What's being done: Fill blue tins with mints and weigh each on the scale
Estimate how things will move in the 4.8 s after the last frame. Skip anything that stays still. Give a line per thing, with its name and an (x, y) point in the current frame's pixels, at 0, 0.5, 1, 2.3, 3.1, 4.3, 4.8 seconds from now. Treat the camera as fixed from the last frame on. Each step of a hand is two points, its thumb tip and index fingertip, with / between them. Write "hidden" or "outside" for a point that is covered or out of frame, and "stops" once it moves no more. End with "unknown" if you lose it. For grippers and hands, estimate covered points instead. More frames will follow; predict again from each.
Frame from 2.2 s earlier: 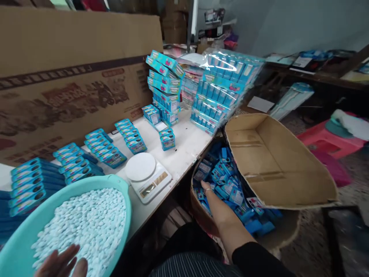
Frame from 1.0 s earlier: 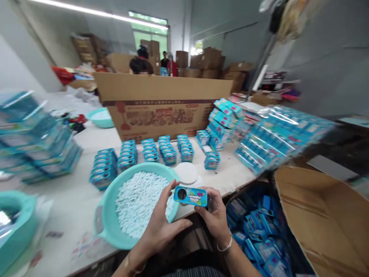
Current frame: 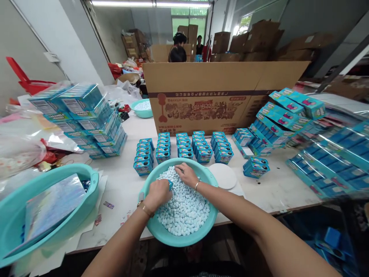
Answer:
blue mint tin: (170, 185) (173, 185) (172, 187) (177, 193) (177, 188) (169, 198) (167, 199)
left hand: (169, 192)/(168, 189) (173, 190)/(172, 184) (178, 191)/(177, 180) (173, 198)/(173, 193) (178, 193)/(178, 181) (178, 204)/(173, 191) (174, 206)/(169, 193)
right hand: (174, 169)/(173, 169) (178, 161)/(178, 165) (181, 162)/(181, 165) (180, 179)/(180, 181) (182, 162)/(181, 168) (190, 172)/(181, 173) (184, 197)/(181, 188)

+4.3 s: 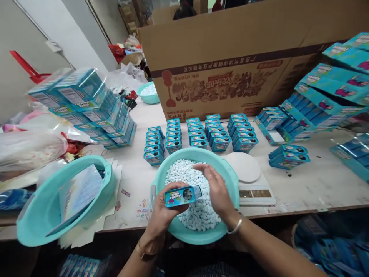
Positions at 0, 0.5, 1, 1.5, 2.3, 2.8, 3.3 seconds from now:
blue mint tin: (181, 196) (179, 197) (177, 191) (193, 191) (184, 191) (181, 197) (186, 188)
left hand: (191, 204)/(185, 187) (186, 207)/(181, 190) (182, 199)/(177, 184) (199, 201)/(196, 184) (193, 199)/(188, 184) (187, 205)/(184, 188) (180, 194)/(186, 184)
right hand: (205, 168)/(194, 168) (198, 193)/(195, 182) (195, 184)/(199, 185) (211, 163)/(213, 166) (209, 172)/(199, 168) (221, 168)/(210, 169) (218, 171)/(212, 172)

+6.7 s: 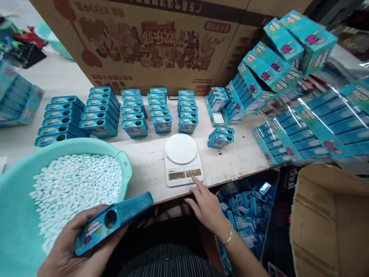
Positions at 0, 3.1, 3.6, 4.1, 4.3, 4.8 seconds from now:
blue mint tin: (110, 222) hidden hidden (137, 198) (64, 219) (81, 198)
right hand: (188, 198)/(189, 195) (213, 170)/(211, 166) (214, 169)/(211, 167) (221, 171)/(215, 173) (223, 173)/(218, 173) (220, 169)/(217, 171)

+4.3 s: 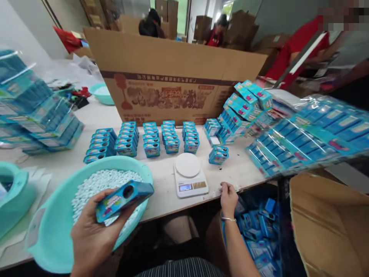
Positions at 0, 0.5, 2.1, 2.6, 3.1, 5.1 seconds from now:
blue mint tin: (122, 199) (129, 189) (191, 157) stops
blue mint tin: (220, 150) (220, 150) (220, 150) (217, 150) (213, 162) hidden
blue mint tin: (218, 158) (218, 158) (218, 158) (216, 157) (216, 170) hidden
left hand: (133, 199)/(115, 190) (137, 189)/(121, 183) unknown
right hand: (224, 182)/(221, 184) (221, 178)/(220, 181) (226, 175)/(225, 177) (216, 160)/(221, 142) (214, 176)/(212, 157) (213, 140)/(214, 145)

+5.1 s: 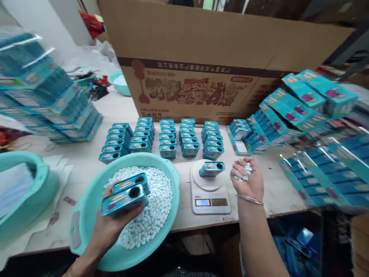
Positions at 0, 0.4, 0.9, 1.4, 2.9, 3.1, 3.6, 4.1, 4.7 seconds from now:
blue mint tin: (212, 168) (212, 168) (212, 168) (216, 165) (214, 167) (215, 167) (217, 168) (217, 167) (256, 176)
handful of white mints: (244, 172) (241, 174) (235, 159) (232, 158) (246, 161) (248, 163) (265, 184) (284, 202) (299, 220)
right hand: (247, 155)/(247, 163) (244, 159)/(244, 165) (243, 144)/(239, 150) (242, 143)/(234, 150) (251, 147)/(249, 154) (253, 149)/(252, 156) (271, 169)/(268, 176) (290, 190)/(287, 195) (294, 208)/(302, 213)

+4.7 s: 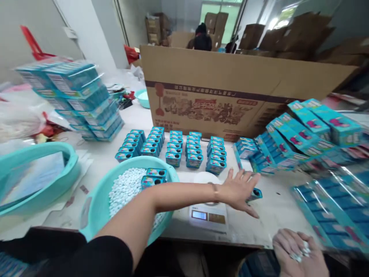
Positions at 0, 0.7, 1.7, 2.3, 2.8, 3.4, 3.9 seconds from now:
blue mint tin: (254, 194) (243, 191) stops
blue mint tin: (156, 173) (154, 177) (214, 182) stops
blue mint tin: (152, 182) (151, 188) (199, 192) (189, 211) (203, 207) (216, 202) (216, 200)
handful of white mints: (301, 252) (260, 224) (272, 227) (252, 190) (236, 176) (231, 176) (233, 174)
left hand: (252, 211)/(256, 175) (149, 192)/(154, 173) (194, 197)/(204, 182) (176, 209)/(191, 209) (192, 206)/(203, 206) (212, 205)/(217, 204) (212, 205)/(215, 202)
right hand: (295, 236)/(305, 244) (262, 211)/(266, 216) (275, 214)/(278, 220) (257, 174)/(255, 182) (246, 163)/(239, 169) (240, 162)/(234, 169) (238, 162)/(233, 168)

